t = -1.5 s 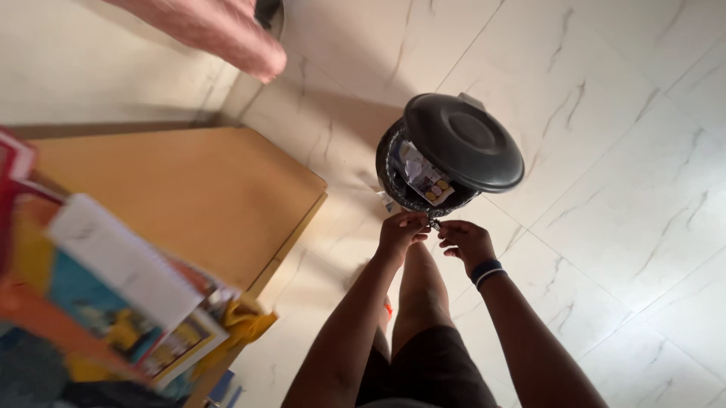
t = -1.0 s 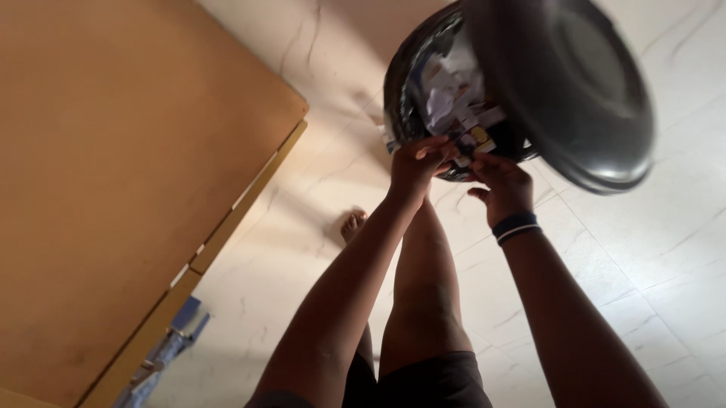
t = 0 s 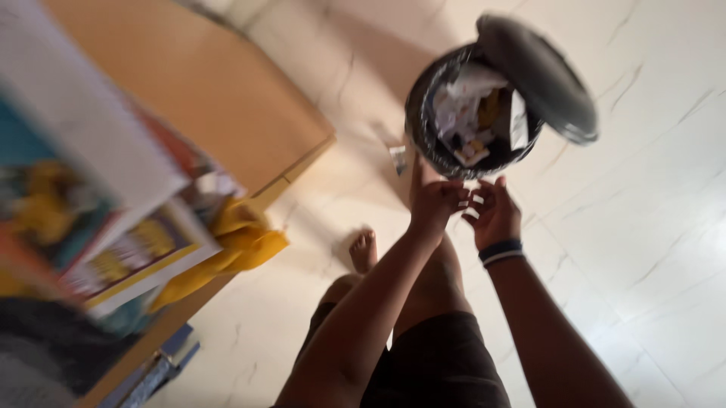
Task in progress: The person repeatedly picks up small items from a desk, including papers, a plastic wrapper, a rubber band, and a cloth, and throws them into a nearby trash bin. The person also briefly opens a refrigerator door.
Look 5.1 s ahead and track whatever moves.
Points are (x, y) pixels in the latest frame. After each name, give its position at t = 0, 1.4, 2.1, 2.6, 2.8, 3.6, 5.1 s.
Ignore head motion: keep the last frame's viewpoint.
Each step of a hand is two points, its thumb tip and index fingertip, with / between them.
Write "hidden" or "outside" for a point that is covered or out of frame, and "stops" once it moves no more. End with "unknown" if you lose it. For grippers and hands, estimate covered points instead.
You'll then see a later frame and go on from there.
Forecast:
left hand: (464, 191)/(464, 185) outside outside outside outside outside outside
right hand: (505, 179)/(480, 182) outside outside outside outside outside outside

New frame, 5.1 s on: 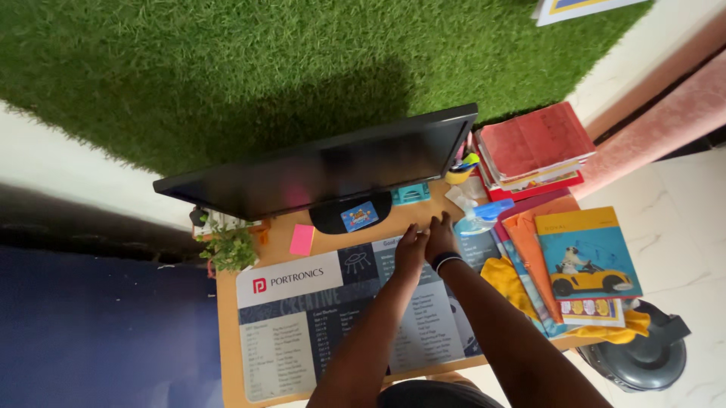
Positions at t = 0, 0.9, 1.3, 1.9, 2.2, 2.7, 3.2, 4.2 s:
small white paper scrap: (456, 197) (447, 206) (433, 224) (411, 253) (416, 285) (463, 357) outside outside
left hand: (426, 232)/(420, 226) (408, 292)/(398, 262) (404, 298)/(399, 268) (404, 255)/(405, 248) (407, 282)/(410, 279) (463, 359)/(461, 349) outside outside
right hand: (425, 235)/(435, 216) (421, 222)/(445, 207) (414, 237)/(415, 229) (415, 251)/(414, 248) (423, 288)/(422, 280) (478, 358)/(469, 353) outside outside

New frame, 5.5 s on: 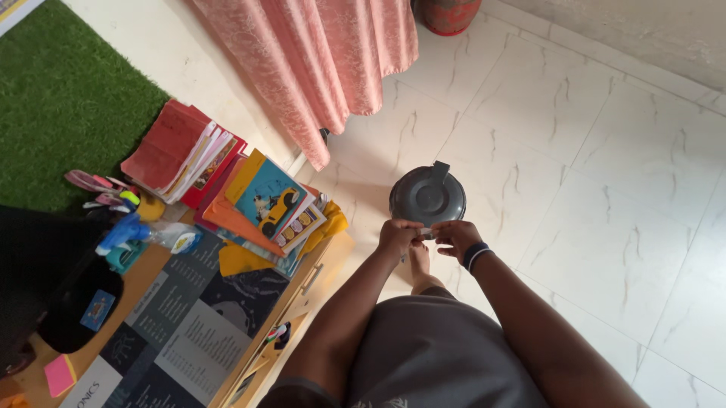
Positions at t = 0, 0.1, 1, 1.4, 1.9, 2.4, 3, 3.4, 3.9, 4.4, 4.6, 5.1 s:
small white paper scrap: (427, 233) (428, 233) (437, 229) (436, 207) (423, 171) (424, 174) hidden hidden hidden hidden hidden hidden
blue notebook with yellow car cover: (267, 196) (267, 196) (267, 196) (267, 196) (267, 196) (267, 196) (267, 196) (267, 196) (267, 196) (267, 196) (267, 196) (265, 180)
left hand: (418, 230)/(422, 227) (420, 231)/(423, 228) (432, 227)/(435, 225) (432, 203)/(434, 201) (422, 179)/(423, 174) (416, 179)/(418, 170) (415, 195)/(414, 193) (412, 212)/(413, 207) (350, 237)/(354, 223) (304, 240)/(305, 235) (298, 243)/(297, 238) (268, 257)/(269, 254)
right hand: (439, 230)/(434, 229) (440, 229)/(436, 228) (446, 231)/(445, 231) (445, 213)/(444, 212) (434, 181)/(434, 178) (432, 179)/(433, 174) (433, 201)/(430, 201) (434, 197)/(424, 200) (368, 202)/(362, 211) (321, 204)/(323, 207) (300, 201)/(301, 203) (278, 224)/(249, 202)

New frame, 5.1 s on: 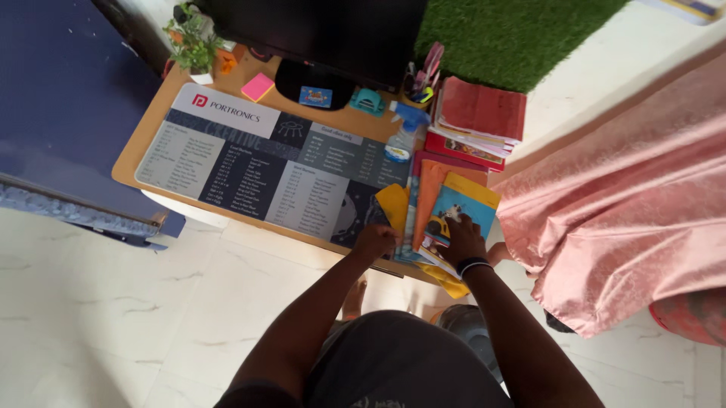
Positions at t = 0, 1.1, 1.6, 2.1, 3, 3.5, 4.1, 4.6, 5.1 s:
blue notebook with yellow car cover: (462, 215) (462, 201) (471, 202) (466, 199) (450, 191) (432, 180) (434, 180) (436, 183) (463, 209)
printed calendar page: (437, 258) hidden hidden hidden (468, 214) (458, 216) (452, 230) (500, 244) (510, 256)
left hand: (397, 240)/(397, 239) (433, 233)/(430, 221) (438, 236)/(438, 205) (437, 239)/(432, 208) (418, 221)/(422, 206) (417, 220)/(414, 227) (415, 220)/(412, 229) (415, 220)/(411, 216) (441, 231)/(429, 218)
right hand: (435, 248)/(446, 217) (442, 230)/(444, 219) (460, 234)/(459, 216) (447, 228)/(444, 216) (420, 244)/(415, 234) (432, 256)/(442, 221) (440, 252)/(453, 234) (517, 253)/(506, 248) (538, 276)/(518, 260)

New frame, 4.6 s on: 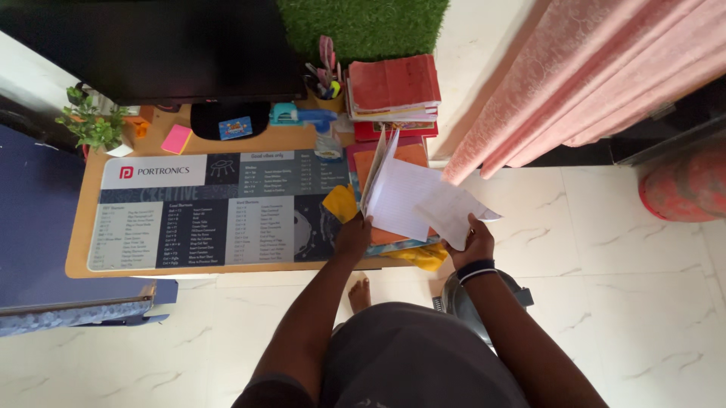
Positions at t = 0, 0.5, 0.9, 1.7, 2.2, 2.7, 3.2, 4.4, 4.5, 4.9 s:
blue notebook with yellow car cover: (380, 173) (407, 189) (395, 200) stops
printed calendar page: (456, 212) (460, 223) (440, 250) (417, 272) (370, 278) (402, 307) (436, 325) (465, 334) (466, 338) (482, 355)
left hand: (370, 217)/(368, 213) (394, 220)/(381, 210) (423, 251)/(421, 236) (386, 262)/(394, 263) (351, 262)/(357, 253) (382, 288)/(383, 279) (416, 295)/(423, 297) (446, 311)/(454, 309) (449, 317)/(457, 315) (466, 331)/(471, 331)
right hand: (473, 216)/(463, 214) (492, 234)/(471, 224) (478, 253)/(454, 243) (454, 276)/(448, 267) (419, 278)/(401, 277) (434, 320)/(437, 312) (471, 349)/(470, 343) (498, 371)/(489, 355) (496, 375)/(490, 360) (508, 385)/(509, 381)

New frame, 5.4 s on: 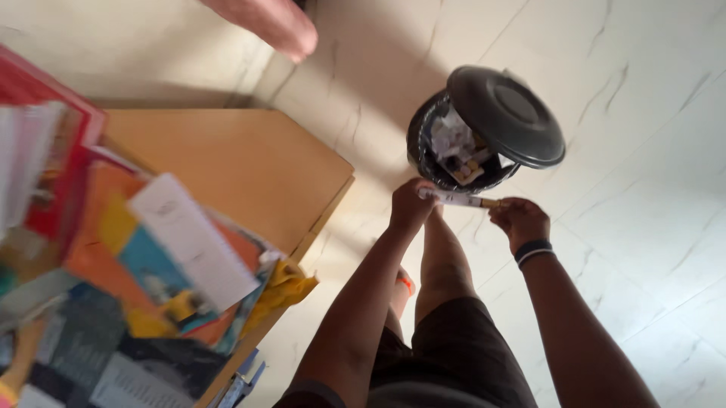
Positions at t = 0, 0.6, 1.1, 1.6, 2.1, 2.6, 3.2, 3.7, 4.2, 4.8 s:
blue notebook with yellow car cover: (165, 258) (165, 258) (165, 258) (165, 258) (165, 258) (165, 258) (165, 258) (165, 258) (165, 258) (203, 235)
printed calendar page: (459, 198) (461, 115) (461, 105) (464, 89) (449, 110) hidden hidden hidden hidden hidden
left hand: (435, 196)/(432, 184) (441, 116)/(432, 111) (434, 109)/(433, 105) (444, 99)/(444, 95) (434, 128)/(436, 123) (419, 177)/(416, 173) (397, 311)/(392, 312) (304, 366)/(309, 363) (232, 380)/(238, 372) (218, 313)/(221, 309)
right hand: (505, 206)/(505, 201) (501, 120)/(502, 113) (485, 98)/(490, 103) (468, 112)/(470, 99) (466, 126)/(469, 114) (470, 177)/(464, 155) (439, 261)/(441, 236) (361, 321)/(354, 302) (282, 333)/(281, 320) (222, 299)/(193, 256)

